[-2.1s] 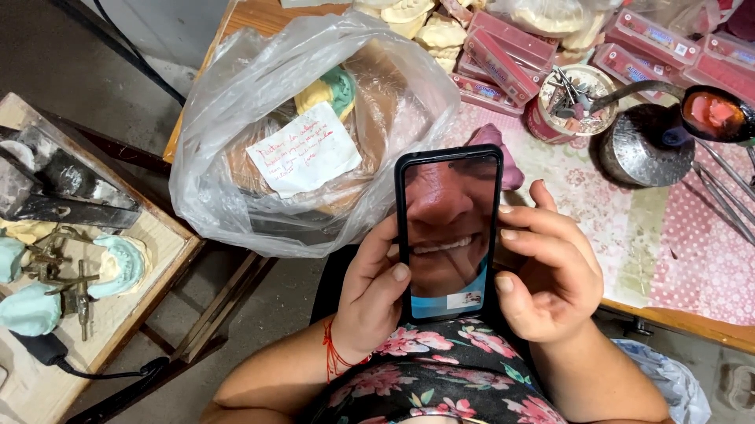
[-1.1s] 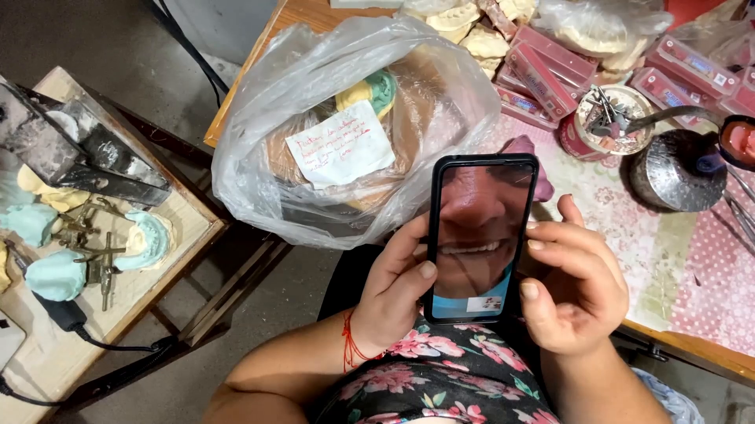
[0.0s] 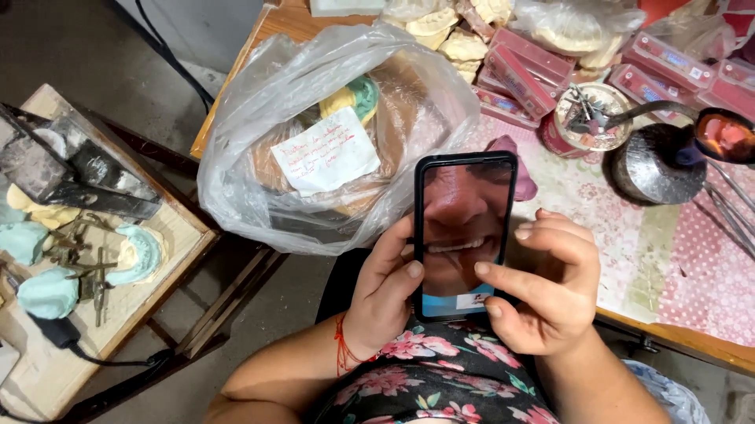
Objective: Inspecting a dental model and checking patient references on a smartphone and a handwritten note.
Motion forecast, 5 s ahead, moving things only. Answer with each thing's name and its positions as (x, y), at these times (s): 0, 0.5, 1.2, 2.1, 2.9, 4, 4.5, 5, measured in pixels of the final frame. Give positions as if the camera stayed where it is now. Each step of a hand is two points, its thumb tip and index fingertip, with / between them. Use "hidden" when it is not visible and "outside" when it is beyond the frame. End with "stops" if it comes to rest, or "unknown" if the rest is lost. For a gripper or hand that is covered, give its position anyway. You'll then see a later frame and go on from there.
black smartphone: (464, 236) (430, 229) (443, 234) (427, 219) (439, 219) (446, 221) (441, 225) (415, 229)
round metal alcohol burner: (658, 164) (658, 164) (647, 211) stops
left hand: (419, 265)/(432, 217) (395, 260)/(393, 212) (410, 263)/(410, 212) (405, 250)/(405, 192) (409, 247)/(409, 197) (405, 250)/(406, 203) (401, 253)/(418, 203) (362, 257)/(374, 226)
right hand: (491, 303)/(480, 269) (629, 223)/(727, 166) (606, 252)/(684, 190) (517, 261)/(526, 270) (513, 265)/(521, 273) (470, 341)/(476, 267) (469, 316)/(510, 275) (472, 308)/(517, 271)

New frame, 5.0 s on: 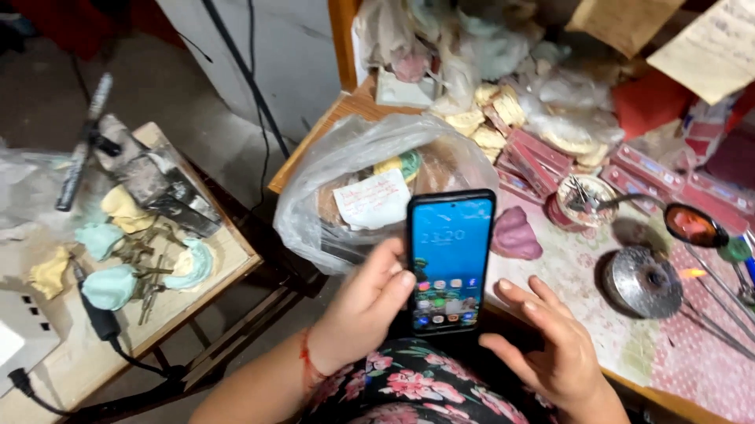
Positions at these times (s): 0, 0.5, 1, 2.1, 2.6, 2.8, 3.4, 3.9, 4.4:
black smartphone: (448, 263) (311, 38) (349, 53) (355, 69) stops
teal dental cast on metal articulator: (110, 286) (110, 286) (110, 286) (110, 286) (116, 280) (92, 289) (314, 289) (480, 279) (552, 333)
purple dental cast with wax denture: (516, 234) (516, 234) (516, 234) (516, 234) (516, 234) (516, 234) (516, 234) (559, 336) (560, 363)
left hand: (409, 274)/(418, 254) (289, 62)/(281, 38) (326, 72)/(319, 48) (222, 321)/(216, 314) (143, 294)/(85, 279) (127, 299)/(68, 279) (339, 318)/(299, 244) (493, 312)/(477, 238) (540, 355)/(563, 297)
right hand: (488, 343)/(530, 304) (530, 313)/(566, 281) (534, 299)/(548, 280) unknown

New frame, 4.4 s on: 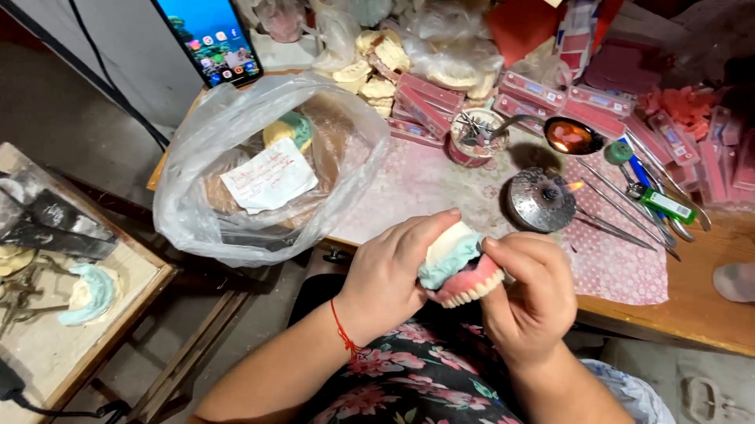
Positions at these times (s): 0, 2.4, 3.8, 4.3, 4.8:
teal dental cast on metal articulator: (448, 253) (375, 160) stops
purple dental cast with wax denture: (468, 280) (478, 214) (453, 206) stops
pale yellow plaster dental cast: (9, 256) outside hidden (393, 274) (414, 282)
left hand: (445, 277)/(450, 216) (23, 256)/outside unknown
right hand: (485, 272)/(492, 248) (478, 229)/(475, 191) (632, 167)/(639, 166) (617, 192)/(628, 195) (719, 197)/(701, 184)

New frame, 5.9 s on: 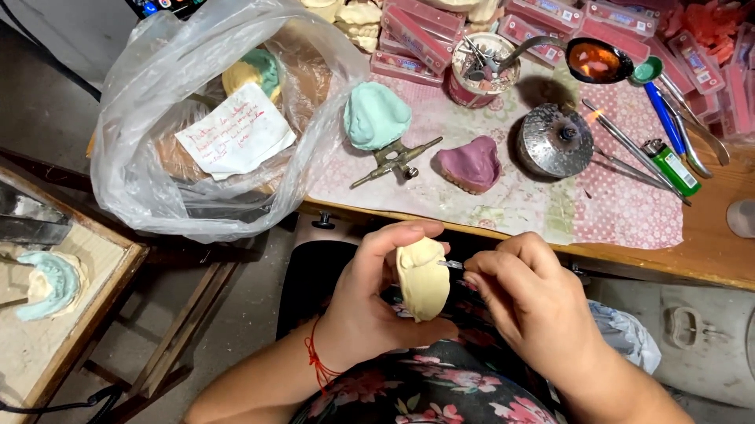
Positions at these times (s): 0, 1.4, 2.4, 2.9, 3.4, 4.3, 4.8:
pale yellow plaster dental cast: (422, 278) (414, 271) (421, 283) (409, 272) (403, 266) (415, 275) (419, 281)
small metal carving knife: (458, 266) (447, 260) (448, 286) (459, 271) (458, 281) (451, 281) (450, 277)
left hand: (452, 335)/(420, 240) (452, 321)/(405, 238) (440, 337)/(430, 247) (413, 299)/(431, 234) (373, 275)/(419, 231) (422, 273)/(416, 254) (423, 279)/(421, 263)
right hand: (472, 279)/(471, 264) (465, 275)/(461, 261) (468, 287)/(463, 276) (472, 283)/(473, 266) (460, 285)/(449, 250) (468, 283)/(468, 275) (462, 282)/(462, 278)

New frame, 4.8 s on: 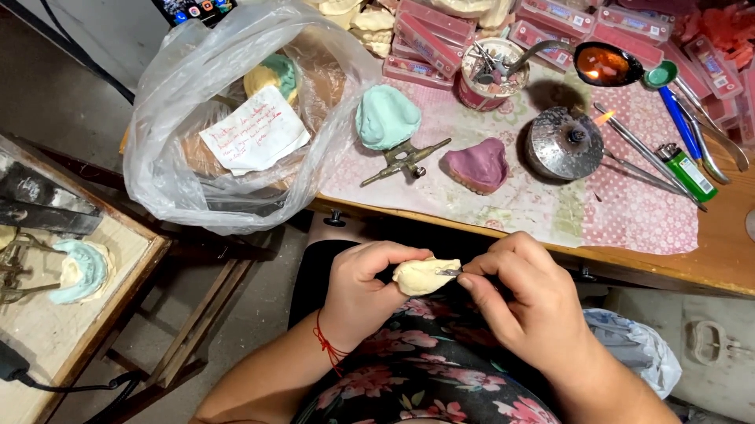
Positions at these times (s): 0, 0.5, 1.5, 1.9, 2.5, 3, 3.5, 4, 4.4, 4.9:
small metal carving knife: (454, 272) (470, 261) (458, 286) (458, 282) (458, 274) (456, 284) (461, 282) (460, 271) (457, 283) (456, 274)
right hand: (467, 277)/(466, 273) (483, 267)/(487, 264) (468, 288)/(477, 290) (465, 286)/(476, 288) (463, 279)/(473, 278) (466, 286)/(472, 287) (466, 284)/(477, 289) (469, 275)/(475, 273) (466, 285)/(471, 282) (464, 275)/(473, 278)

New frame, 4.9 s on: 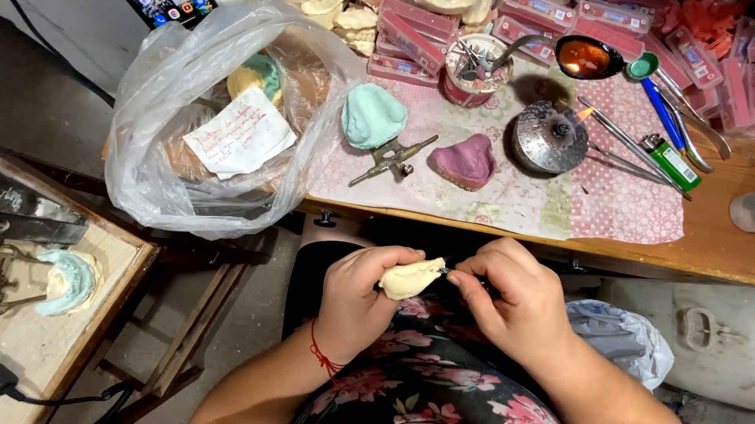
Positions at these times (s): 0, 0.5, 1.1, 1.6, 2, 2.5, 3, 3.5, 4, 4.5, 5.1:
pale yellow plaster dental cast: (410, 278) (409, 280) (410, 271) (409, 268) (408, 270) (400, 255) (419, 267) (409, 265) (407, 265) (415, 271) (414, 271)
small metal carving knife: (447, 271) (448, 280) (452, 263) (441, 262) (438, 261) (440, 278) (438, 279) (435, 281) (433, 276) (436, 282) (438, 280)
left hand: (409, 274)/(417, 258) (411, 274)/(411, 265) (408, 271)/(413, 253) (399, 271)/(411, 250) (404, 273)/(410, 250) (406, 260)/(399, 225) (418, 266)/(421, 243) (399, 269)/(418, 244) (398, 271)/(418, 246) (404, 276)/(423, 251) (404, 277)/(421, 252)
right hand: (455, 272)/(464, 274) (460, 279)/(465, 279) (460, 267)/(468, 265) (448, 268)/(457, 265) (446, 266)/(457, 266) (445, 281)/(453, 261) (434, 280)/(437, 252) (448, 283)/(454, 282) (443, 280)/(451, 282) (444, 283)/(455, 291) (444, 282)/(455, 290)

